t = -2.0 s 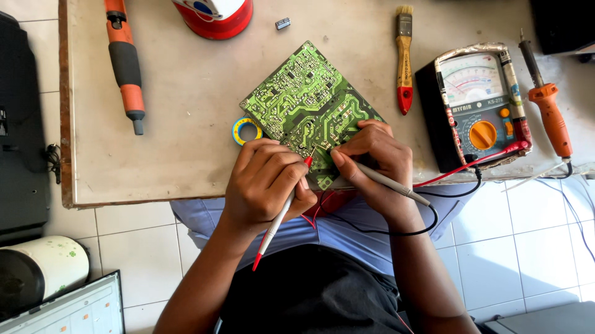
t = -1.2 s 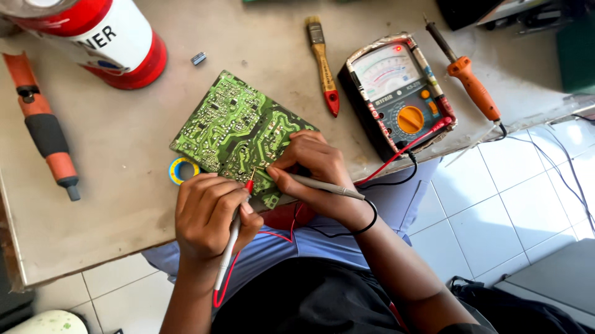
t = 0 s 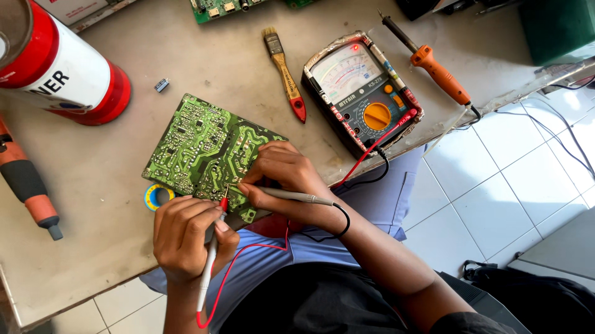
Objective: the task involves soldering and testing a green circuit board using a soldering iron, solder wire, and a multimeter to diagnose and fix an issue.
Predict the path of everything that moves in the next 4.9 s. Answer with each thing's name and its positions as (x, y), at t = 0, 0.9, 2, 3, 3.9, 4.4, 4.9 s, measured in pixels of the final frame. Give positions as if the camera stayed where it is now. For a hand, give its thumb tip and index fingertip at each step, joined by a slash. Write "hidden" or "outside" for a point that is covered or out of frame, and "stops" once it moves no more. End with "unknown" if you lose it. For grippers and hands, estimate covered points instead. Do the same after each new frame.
red-tipped multimeter probe: (210, 260) (182, 265) (205, 264) (204, 265) (214, 257) (216, 253) (213, 259)
black-tipped multimeter probe: (288, 195) (308, 166) (320, 163) (318, 162) (309, 168) stops
left hand: (214, 216)/(219, 211) (203, 223)/(200, 199) (231, 215)/(233, 200) (233, 216)/(237, 200) (236, 207)/(243, 197) stops
right hand: (239, 187)/(250, 192) (270, 163)/(272, 148) (271, 158)/(282, 173) (267, 160)/(276, 178) stops

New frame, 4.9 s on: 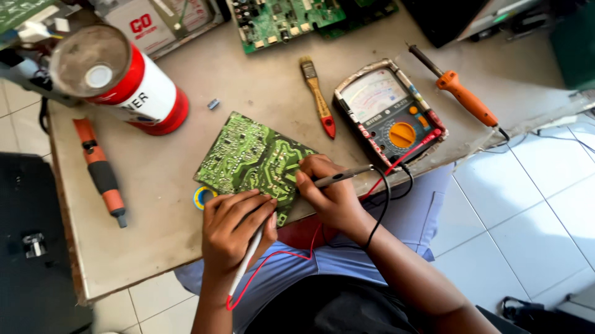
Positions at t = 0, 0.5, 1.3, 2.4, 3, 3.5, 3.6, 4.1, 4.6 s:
red-tipped multimeter probe: (248, 254) (207, 257) (235, 252) (234, 253) (236, 253) (242, 253) stops
black-tipped multimeter probe: (337, 177) (306, 216) (348, 195) (348, 192) (347, 193) (346, 194) stops
left hand: (272, 210)/(277, 203) (215, 223)/(216, 201) (261, 215)/(261, 200) (260, 216)/(264, 204) (263, 215)/(266, 204) (265, 208)/(273, 203) stops
right hand: (296, 174)/(307, 188) (279, 212)/(278, 202) (297, 179)/(316, 193) stops

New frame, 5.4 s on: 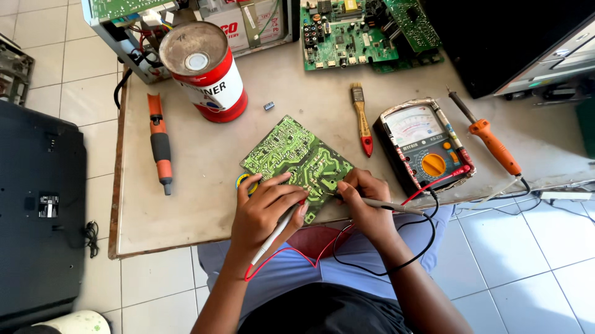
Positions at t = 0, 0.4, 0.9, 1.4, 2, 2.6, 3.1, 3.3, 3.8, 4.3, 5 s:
red-tipped multimeter probe: (275, 233) (277, 237) (282, 235) (281, 236) (284, 235) (276, 231) (277, 228) (278, 228) (282, 228) stops
left hand: (308, 207)/(310, 196) (308, 209)/(312, 197) (315, 210)/(315, 196) (314, 209)/(316, 194) (316, 206)/(318, 194) (308, 204)/(307, 185) (308, 202)/(308, 184) stops

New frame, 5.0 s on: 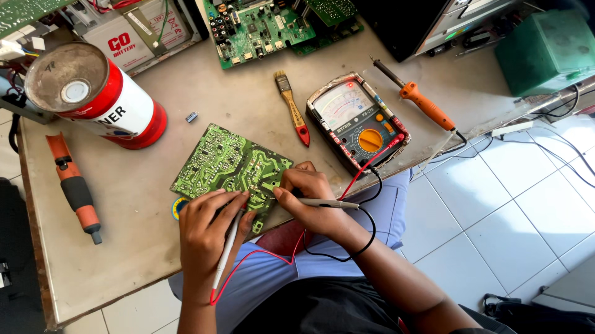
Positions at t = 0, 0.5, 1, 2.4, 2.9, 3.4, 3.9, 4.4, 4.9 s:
red-tipped multimeter probe: (229, 247) (225, 249) (222, 250) (222, 256) (223, 255) (222, 255) (223, 255) (222, 255) (209, 253)
black-tipped multimeter probe: (320, 202) (321, 202) (324, 201) (323, 198) (323, 198) (322, 198) (324, 199) (323, 199) (333, 192)
left hand: (252, 210)/(247, 194) (252, 211)/(245, 194) (246, 210)/(240, 194) (249, 218)/(244, 202) (248, 216)/(245, 200) (248, 216)/(246, 200) (249, 215)/(246, 201) (248, 216)/(246, 201) (241, 223)/(239, 205)
right hand: (275, 187)/(293, 200) (274, 189)/(288, 202) (279, 183)/(288, 200) (278, 180)/(290, 200) (277, 181)/(289, 200) (279, 181)/(287, 199) (278, 181)/(287, 198) (277, 181)/(286, 198) (294, 173)/(294, 190)

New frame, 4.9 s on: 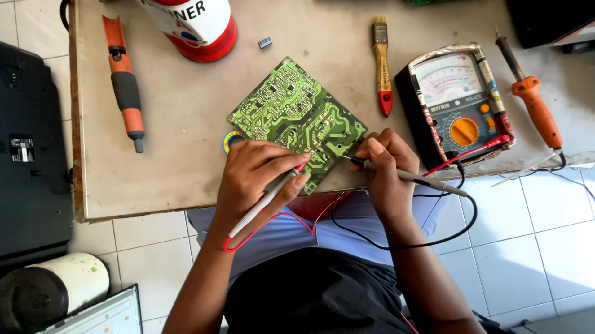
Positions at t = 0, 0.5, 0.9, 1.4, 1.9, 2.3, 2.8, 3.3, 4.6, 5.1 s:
green circuit board: (297, 122) (297, 122) (296, 121) (304, 110) (308, 109) (299, 104) (299, 106) stops
red-tipped multimeter probe: (264, 201) (259, 201) (254, 190) (261, 191) stops
black-tipped multimeter probe: (409, 176) (400, 178) (392, 172) (395, 173) (401, 175) (393, 177) (388, 176) stops
left hand: (306, 179)/(308, 159) (304, 179)/(305, 160) (266, 149)/(256, 118) (281, 147)/(272, 127) stops
right hand: (373, 142)/(362, 160) (364, 142)/(357, 160) (369, 129)/(375, 88) (371, 133)/(365, 102) (383, 136)/(377, 112) (343, 157)/(352, 163) (335, 155)/(344, 163) stops

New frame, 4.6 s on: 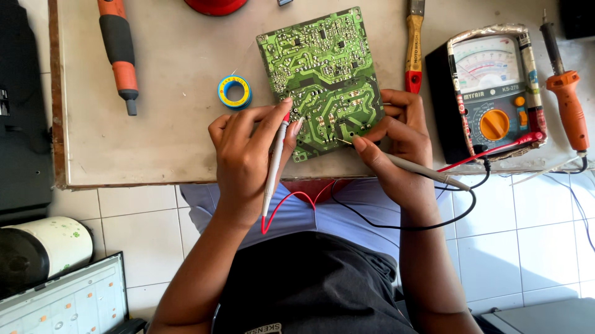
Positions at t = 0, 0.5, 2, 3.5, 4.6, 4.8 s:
red-tipped multimeter probe: (274, 169) (274, 169) (272, 166) (249, 151) (229, 104) (229, 105)
left hand: (296, 120)/(291, 103) (297, 121)/(292, 101) (294, 119)/(292, 98) (279, 100)/(272, 74) (264, 62)/(260, 44) (264, 62)/(260, 44)
right hand: (357, 138)/(367, 150) (356, 139)/(365, 149) (355, 138)/(369, 150) (352, 137)/(366, 144) (356, 137)/(364, 141) (356, 138)/(361, 138)

